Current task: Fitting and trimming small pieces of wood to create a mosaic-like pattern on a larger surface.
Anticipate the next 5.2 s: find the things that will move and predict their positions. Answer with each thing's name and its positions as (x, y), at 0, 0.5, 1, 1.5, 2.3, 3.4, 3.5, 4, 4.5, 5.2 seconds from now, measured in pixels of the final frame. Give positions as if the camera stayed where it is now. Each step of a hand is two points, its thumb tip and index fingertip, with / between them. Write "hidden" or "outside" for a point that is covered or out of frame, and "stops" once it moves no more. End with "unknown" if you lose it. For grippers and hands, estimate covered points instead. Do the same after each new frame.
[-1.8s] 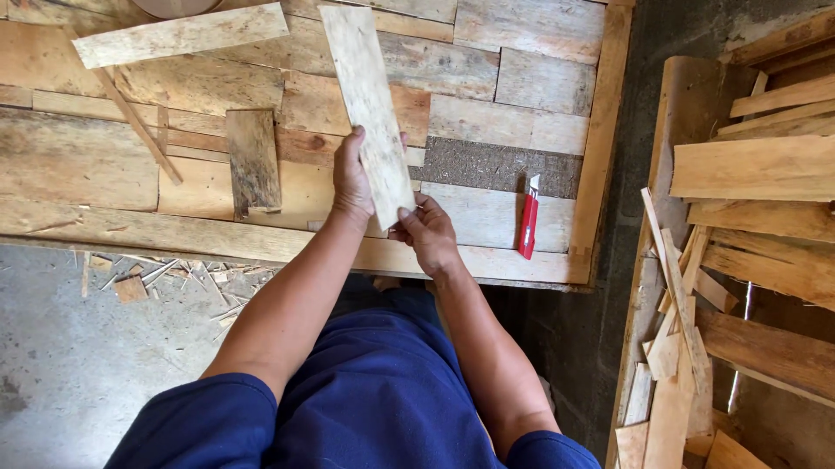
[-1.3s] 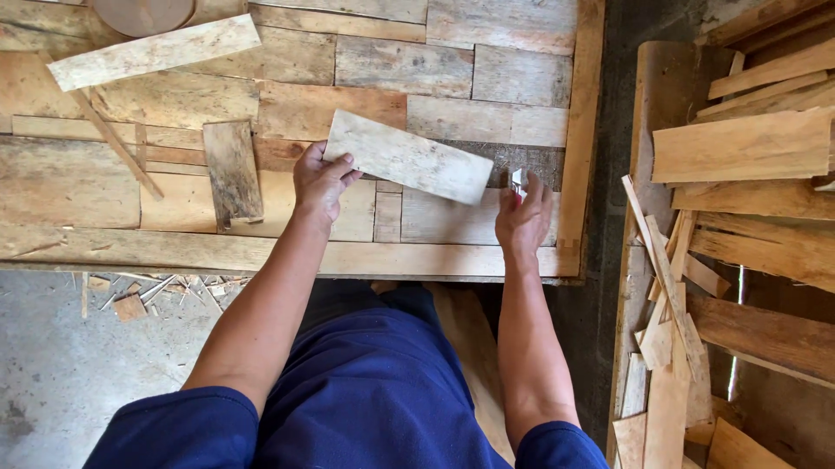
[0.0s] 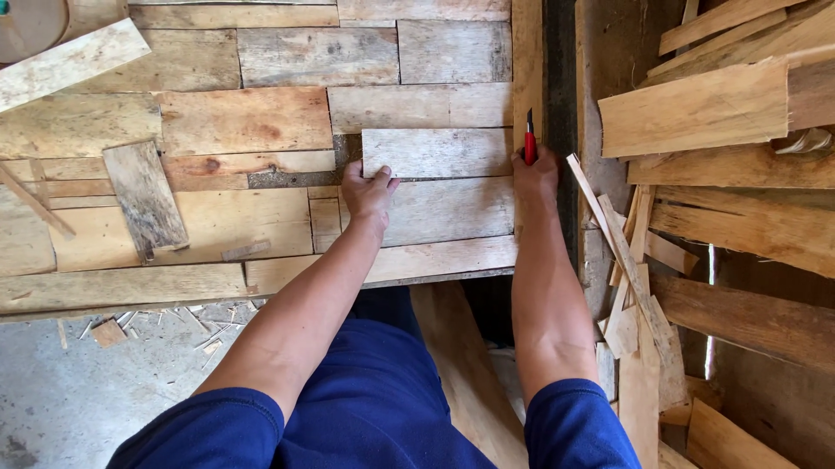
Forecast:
red utility knife: (530, 141) (533, 142) (532, 145) (533, 151) (535, 151) (535, 151) (536, 151) (536, 151) (546, 151) (539, 215)
left hand: (386, 168)/(375, 161) (370, 167)/(366, 165) (366, 178)/(368, 180) (367, 177)/(366, 178) (368, 177)/(367, 181) (368, 174)/(365, 174) (368, 174)/(365, 175) (368, 176)/(366, 177) (318, 234)/(326, 226) (343, 263)/(345, 237)
right hand: (513, 154)/(521, 153) (514, 156)/(523, 156) (514, 160)/(525, 158) (517, 165)/(521, 162) (519, 166)/(523, 161) (519, 163)/(521, 159) (519, 163)/(521, 160) (518, 162)/(519, 158) (528, 159)/(530, 154) (525, 223)/(531, 218)

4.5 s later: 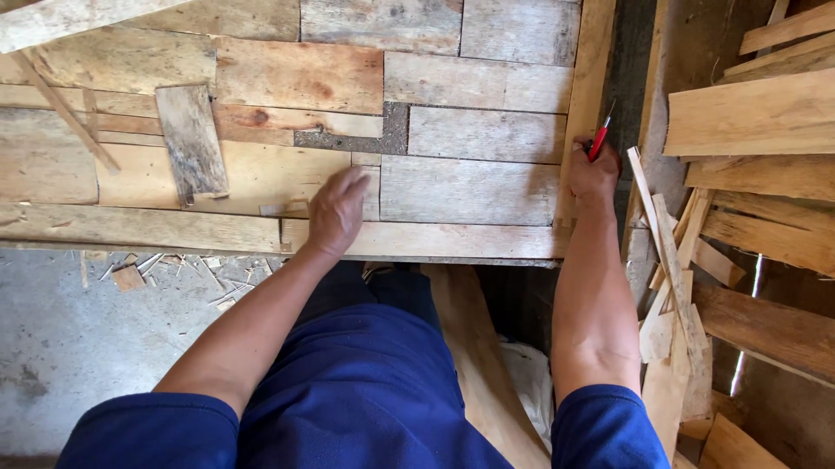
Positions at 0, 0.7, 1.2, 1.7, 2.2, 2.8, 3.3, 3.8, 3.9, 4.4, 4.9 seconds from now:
red utility knife: (600, 137) (583, 199) (586, 199) (588, 199) (589, 206) (339, 219) (272, 197) (282, 181) (289, 175) (245, 144) (262, 165)
dark-stained grey wood piece: (192, 142) (192, 142) (192, 142) (192, 142) (192, 142) (194, 143) (205, 133) (202, 121) (196, 121) (173, 129) (235, 148)
small narrow wood strip: (284, 207) (284, 207) (284, 207) (284, 207) (284, 207) (284, 207) hidden hidden hidden (238, 139) hidden
left hand: (357, 188)/(366, 180) (377, 221)/(382, 196) (375, 220)/(385, 196) (370, 219)/(384, 194) (358, 224)/(358, 196) (204, 195)/(140, 172) (192, 182)/(129, 145) (158, 155)/(159, 146) (152, 152)/(151, 144) (160, 170)/(150, 163) (164, 174)/(162, 159)
right hand: (577, 144)/(579, 140) (564, 209)/(570, 206) (562, 206)/(563, 202) (566, 205)/(571, 201) (566, 207)/(569, 204) (338, 225)/(341, 218) (273, 207)/(278, 197) (280, 197)/(289, 187) (280, 188)/(291, 184) (229, 161)/(241, 161) (236, 171)/(246, 153)

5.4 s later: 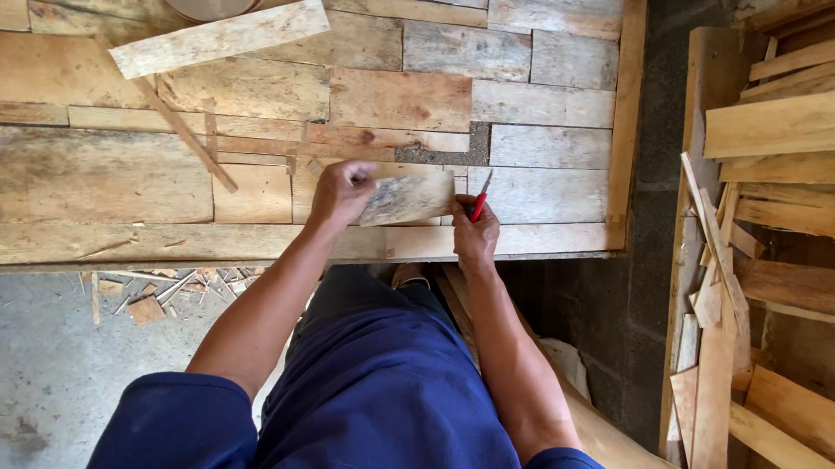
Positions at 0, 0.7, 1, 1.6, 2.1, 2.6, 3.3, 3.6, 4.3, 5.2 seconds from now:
red utility knife: (479, 202) (530, 179) (532, 183) (540, 245) (529, 250) (520, 254) (508, 267) (543, 270) outside (776, 172)
dark-stained grey wood piece: (404, 198) (436, 146) (439, 145) (325, 142) (357, 154) (312, 133) (314, 103) stops
wide golden veneer sheet: (772, 126) (772, 126) (772, 126) (772, 126) (772, 126) (772, 126) (772, 126) (772, 126) (774, 129) (749, 120)
left hand: (374, 188)/(379, 176) (413, 143)/(407, 139) (416, 144)/(410, 139) (301, 159)/(296, 156) (333, 165)/(327, 162) (285, 152)/(280, 146) (291, 124)/(281, 118) (289, 131)/(280, 125) (341, 198)/(323, 189) (477, 197)/(474, 193)
right hand: (453, 204)/(455, 199) (509, 181)/(511, 176) (511, 183)/(512, 179) (517, 244)/(519, 238) (506, 248)/(507, 241) (495, 256)/(497, 248) (490, 266)/(489, 258) (524, 266)/(524, 260) (834, 160)/outside (774, 150)/(779, 161)

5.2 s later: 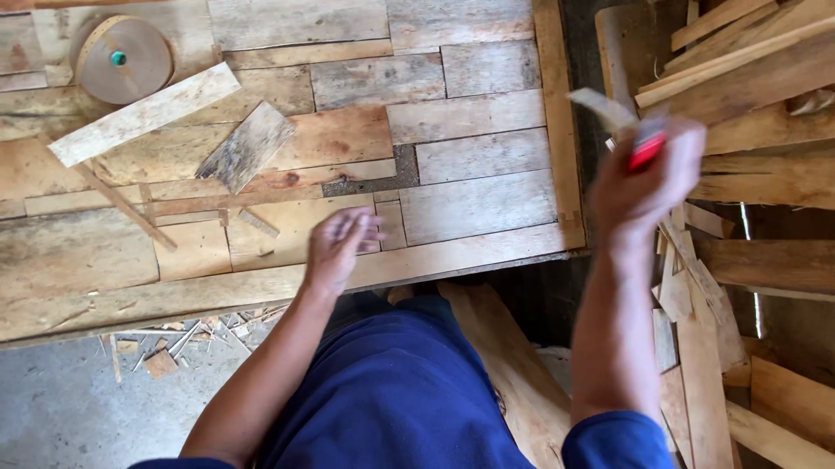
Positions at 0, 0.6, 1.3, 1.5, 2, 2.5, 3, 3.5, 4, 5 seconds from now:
red utility knife: (645, 147) (425, 247) (458, 207) (446, 205) (439, 159) (429, 155) stops
tan rectangular wood piece: (603, 107) (369, 206) (374, 199) (370, 202) (366, 189) (370, 183) stops
left hand: (364, 218)/(369, 212) (335, 229)/(343, 218) (325, 212)/(319, 200) (330, 216)/(319, 198) (328, 199)/(317, 184) (329, 192)/(321, 177) (332, 189)/(320, 176) (335, 189)/(323, 175) (338, 190)/(323, 177) (362, 187)/(383, 174)
right hand: (638, 123)/(643, 134) (419, 245)/(417, 231) (428, 211)/(433, 207) (425, 206)/(428, 205) (427, 170)/(430, 167) (417, 169)/(424, 169) stops

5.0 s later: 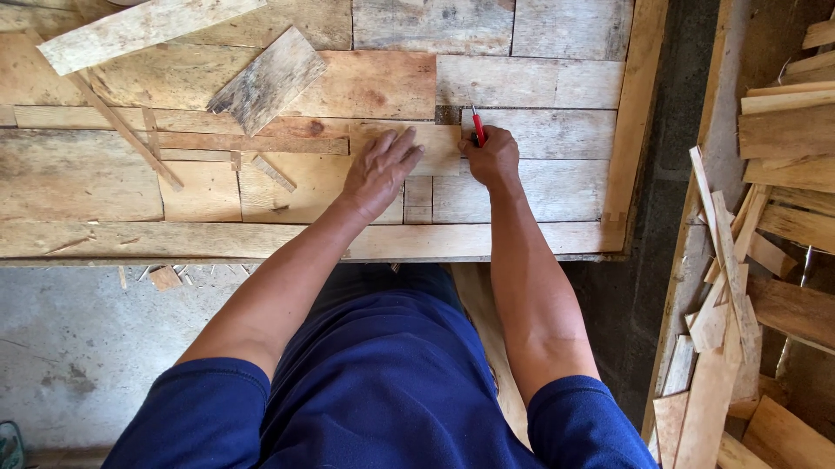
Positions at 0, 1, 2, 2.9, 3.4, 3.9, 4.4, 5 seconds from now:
red utility knife: (478, 126) (476, 123) (439, 149) (437, 145) (434, 147) (436, 160) (436, 174) (437, 191)
left hand: (392, 157)/(419, 146) (402, 168)/(418, 155) (408, 168)/(419, 157) (398, 172)/(403, 174) (408, 169)/(418, 151) (403, 181)/(408, 176) (407, 174)/(428, 150) (412, 169)/(425, 156)
right hand: (459, 144)/(470, 144) (454, 144)/(469, 144) (441, 173)/(446, 141) (442, 178)/(447, 137) (436, 176)/(441, 138) (440, 192)/(444, 154) (439, 202)/(444, 165) (439, 222)/(445, 186)

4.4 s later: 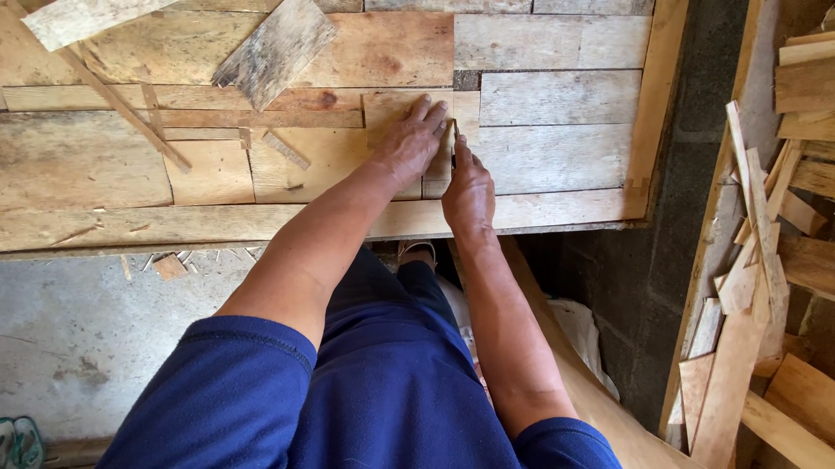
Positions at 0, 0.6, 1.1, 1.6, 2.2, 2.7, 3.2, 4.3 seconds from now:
red utility knife: (455, 145) (455, 162) (455, 172) (460, 128) (456, 118) (455, 128) (451, 155) (458, 181)
left hand: (424, 146)/(443, 120) (428, 141)/(440, 127) (432, 142)/(443, 126) (436, 144)/(443, 129) (431, 147)/(429, 142) (435, 137)/(444, 119) (439, 136)/(441, 122) (444, 125)/(445, 106)
right hand: (459, 173)/(463, 135) (459, 194)/(463, 157) (456, 204)/(462, 167) (462, 155)/(470, 119) (457, 140)/(465, 107) (460, 152)/(461, 118) (458, 180)/(461, 144) (460, 205)/(465, 176)

